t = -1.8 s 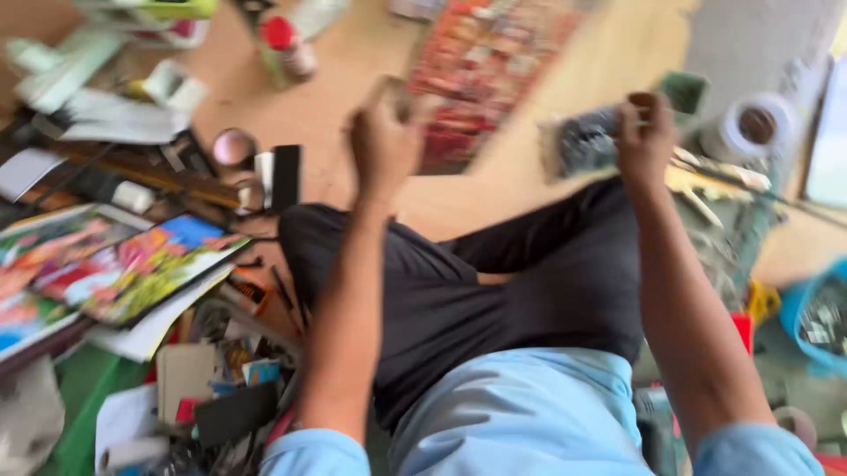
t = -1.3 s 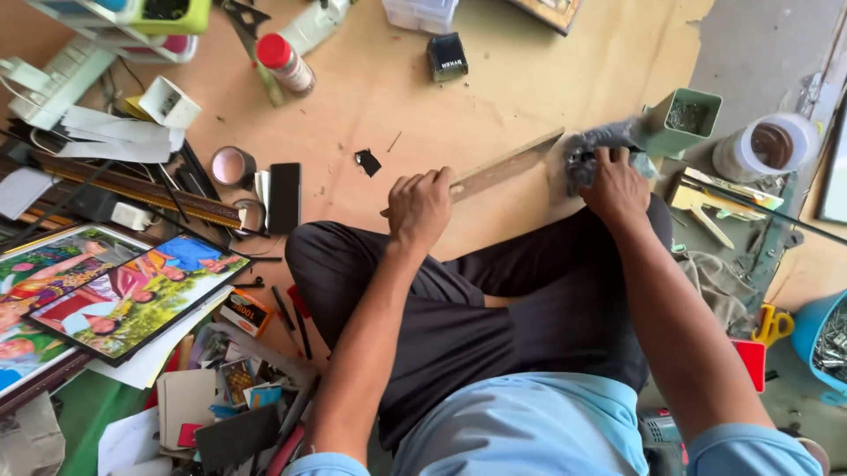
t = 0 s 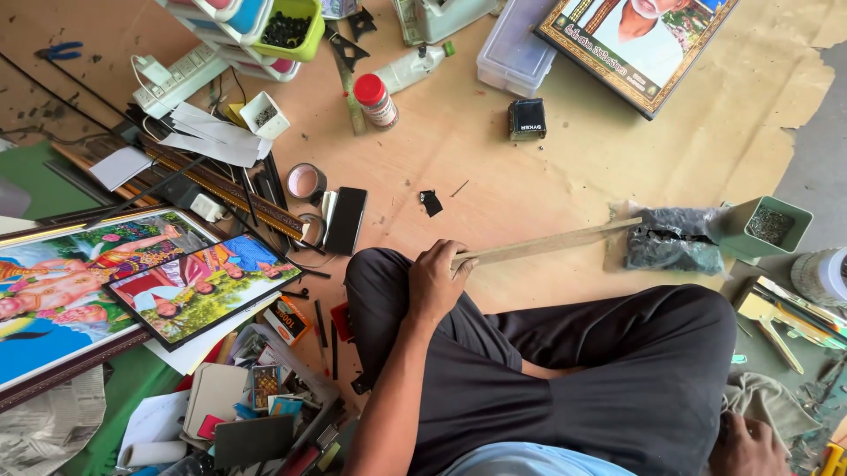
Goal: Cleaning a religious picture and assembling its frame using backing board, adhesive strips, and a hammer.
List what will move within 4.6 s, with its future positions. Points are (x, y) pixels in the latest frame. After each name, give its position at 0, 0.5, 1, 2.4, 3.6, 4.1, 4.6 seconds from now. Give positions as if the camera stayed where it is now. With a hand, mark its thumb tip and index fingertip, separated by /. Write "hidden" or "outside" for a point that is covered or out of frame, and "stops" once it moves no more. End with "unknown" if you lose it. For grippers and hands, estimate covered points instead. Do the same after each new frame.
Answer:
religious picture board: (543, 243) (540, 240) (551, 232) (516, 358) (693, 364) (602, 355) (583, 335)
grey wiping cloth: (765, 403) (757, 413) (728, 358) (540, 328) (658, 336) (692, 336) (741, 363)
left hand: (476, 261)/(465, 253) (470, 252)/(458, 246) (513, 215)/(506, 207) (493, 345)/(484, 330) (539, 364)/(537, 353) (564, 344)/(565, 325) (516, 303)/(517, 273)
right hand: (727, 430)/(733, 416) (753, 404)/(776, 398) (733, 338)/(750, 351) (536, 274)/(537, 277) (578, 290)/(604, 311) (695, 312)/(700, 326) (762, 366)/(746, 361)

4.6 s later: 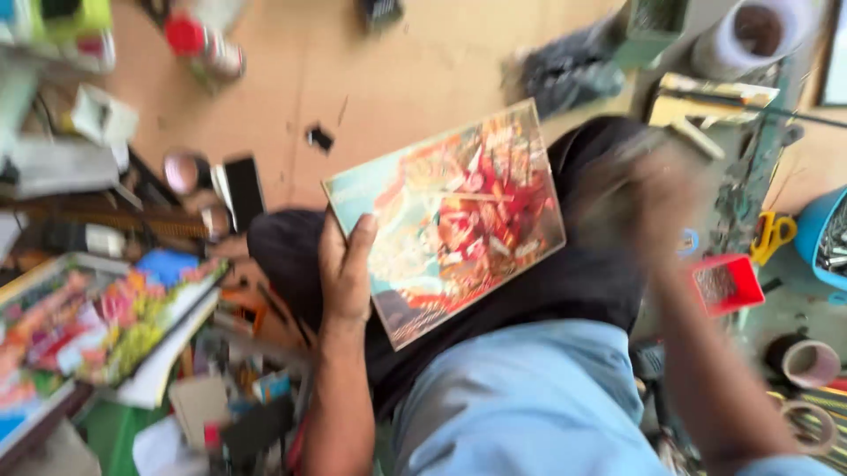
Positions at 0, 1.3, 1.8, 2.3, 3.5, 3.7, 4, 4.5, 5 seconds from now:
religious picture board: (450, 222) (445, 202) (423, 166) (434, 169) (435, 175) (398, 177) (475, 170) (464, 173) (424, 180)
grey wiping cloth: (611, 185) hidden (681, 216) stops
black edging strip: (781, 110) (781, 110) (781, 110) hidden (646, 124) (564, 135) (492, 150) (488, 151) (451, 160)
left hand: (368, 220)/(365, 187) (310, 193)/(316, 181) (325, 165)/(331, 172) (336, 161)/(342, 162) (349, 164)/(355, 148) (324, 170)/(345, 131) (316, 190)/(338, 129) (324, 176)/(342, 137) (339, 168)/(340, 150)
right hand: (648, 177)/(637, 177) (688, 177)/(698, 168) (655, 118)/(666, 84) (662, 108)/(640, 93) (508, 157)/(505, 143) (428, 165)/(430, 154) (367, 178)/(371, 167) (351, 183)/(349, 167) (483, 159)/(476, 157)

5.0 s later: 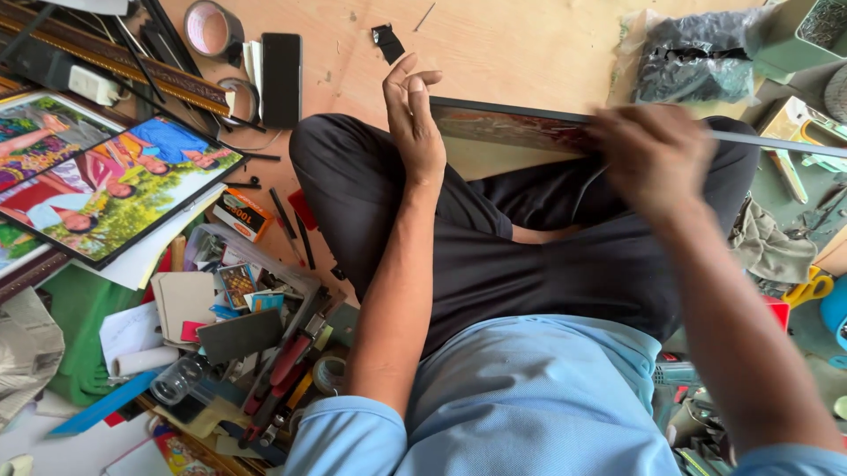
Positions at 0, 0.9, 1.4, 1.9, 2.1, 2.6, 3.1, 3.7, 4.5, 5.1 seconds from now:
religious picture board: (516, 128) (493, 122) (497, 124) (524, 129) (464, 121) (508, 123) (548, 133) stops
grey wiping cloth: (768, 247) (768, 247) (768, 247) (768, 247) (768, 247) (768, 247) (803, 251) (690, 337) stops
black edging strip: (569, 116) (553, 120) (556, 120) (582, 122) (603, 123) (665, 123) (705, 135) (715, 135) stops
red bin of screws: (776, 313) (776, 313) (776, 313) (776, 313) (776, 313) (776, 313) (776, 313) (776, 323) outside (825, 201)
left hand: (413, 83)/(416, 58) (398, 88)/(379, 82) (381, 94)/(367, 90) (457, 74)/(425, 49) (603, 100)/(633, 73) (631, 120)/(651, 103) (631, 133)/(655, 119) (630, 129)/(650, 118) (628, 133)/(648, 121) (624, 133)/(642, 121)
right hand: (599, 123)/(594, 119) (591, 127)/(594, 120) (600, 126)/(602, 124) (608, 120)/(615, 116) (609, 130)/(610, 123) (685, 144)/(686, 119) (743, 243)/(764, 218) (779, 335)/(783, 319) (819, 259)/outside (834, 268)/outside

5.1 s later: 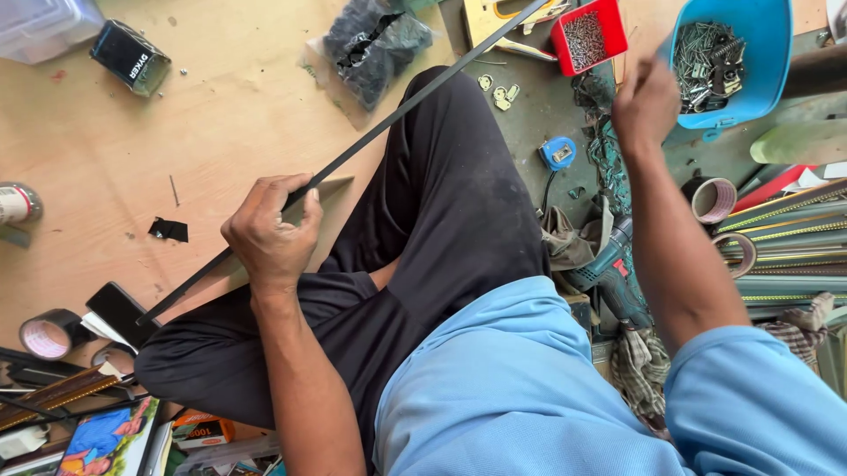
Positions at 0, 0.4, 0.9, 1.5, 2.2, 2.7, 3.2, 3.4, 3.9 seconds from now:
religious picture board: (238, 258) (211, 261) (210, 274) (208, 268) (211, 263) (203, 270) (205, 268) stops
black edging strip: (351, 152) (316, 161) (312, 174) (306, 174) (311, 168) (302, 176) (296, 180) (200, 260) (201, 256)
yellow-handled scissors: hidden (637, 96) (626, 107) (546, 170) (470, 247) (455, 234) (362, 219) (366, 215) (515, 129)
left hand: (312, 191)/(306, 179) (302, 178)/(294, 168) (300, 186)/(291, 180) (301, 192)/(289, 184) (305, 183)/(292, 177) (293, 187)/(284, 180) (284, 184)/(283, 183) (285, 183)/(286, 181) (301, 190)/(288, 173)
right hand: (629, 77)/(645, 64) (636, 121)/(652, 117) (616, 129)/(632, 101) (544, 176)/(535, 158) (481, 294)/(492, 262) (465, 276)/(463, 263) (372, 264)/(365, 240) (380, 259)/(373, 239) (523, 165)/(529, 147)

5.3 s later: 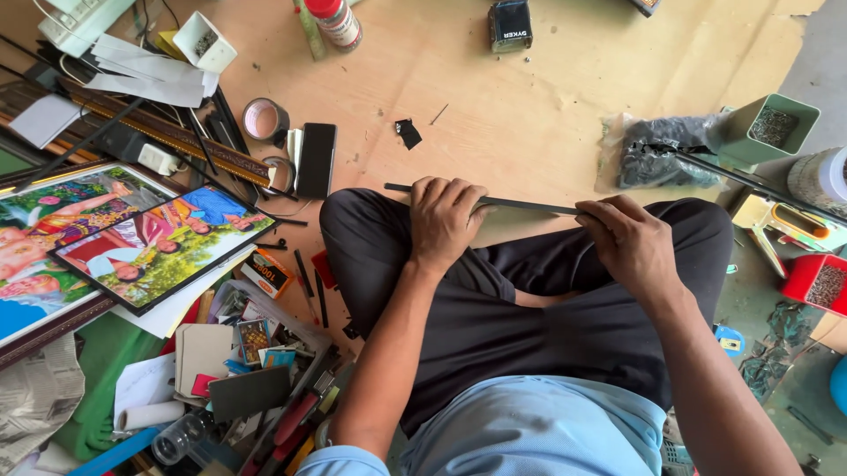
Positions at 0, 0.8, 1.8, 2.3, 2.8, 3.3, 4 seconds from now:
religious picture board: (510, 214) (515, 190) (521, 198) (518, 198) (523, 200) (517, 197) (520, 189)
black edging strip: (510, 204) (492, 176) (507, 181) (502, 178) (510, 180) (502, 177) (506, 170)
left hand: (495, 209)/(481, 191) (467, 193)/(454, 185) (491, 206)/(467, 186) (492, 211)/(461, 186) (491, 211)/(466, 186) (486, 204)/(465, 182) (487, 205)/(461, 177)
right hand: (582, 220)/(581, 206) outside outside outside outside outside outside

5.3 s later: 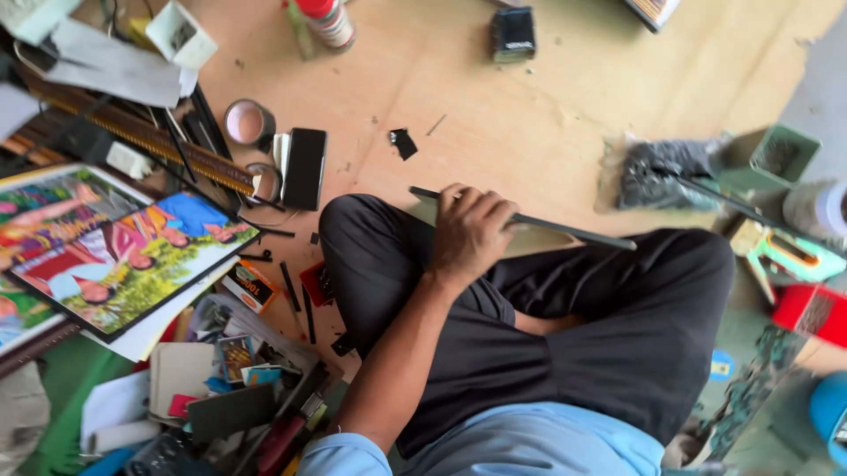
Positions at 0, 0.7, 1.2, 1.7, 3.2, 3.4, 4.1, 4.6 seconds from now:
religious picture board: (532, 231) (498, 205) (513, 213) (552, 231) (518, 228) (520, 228) (525, 219) (523, 210)
black edging strip: (527, 219) (508, 205) (520, 209) (548, 221) (513, 220) (512, 218) (527, 209) (522, 202)
left hand: (523, 226)/(512, 207) (499, 202)/(497, 199) (509, 204)/(506, 201) (547, 225)/(540, 212) (510, 226)/(500, 206) (513, 225)/(504, 196) (521, 210)/(519, 198) (522, 205)/(518, 192)
right hand: (786, 420)/(790, 412) (455, 67)/(457, 60) (480, 68)/(477, 61) outside (807, 142)/(809, 132) (813, 144)/(810, 136) (547, 204)/(549, 199) (533, 205)/(536, 200)

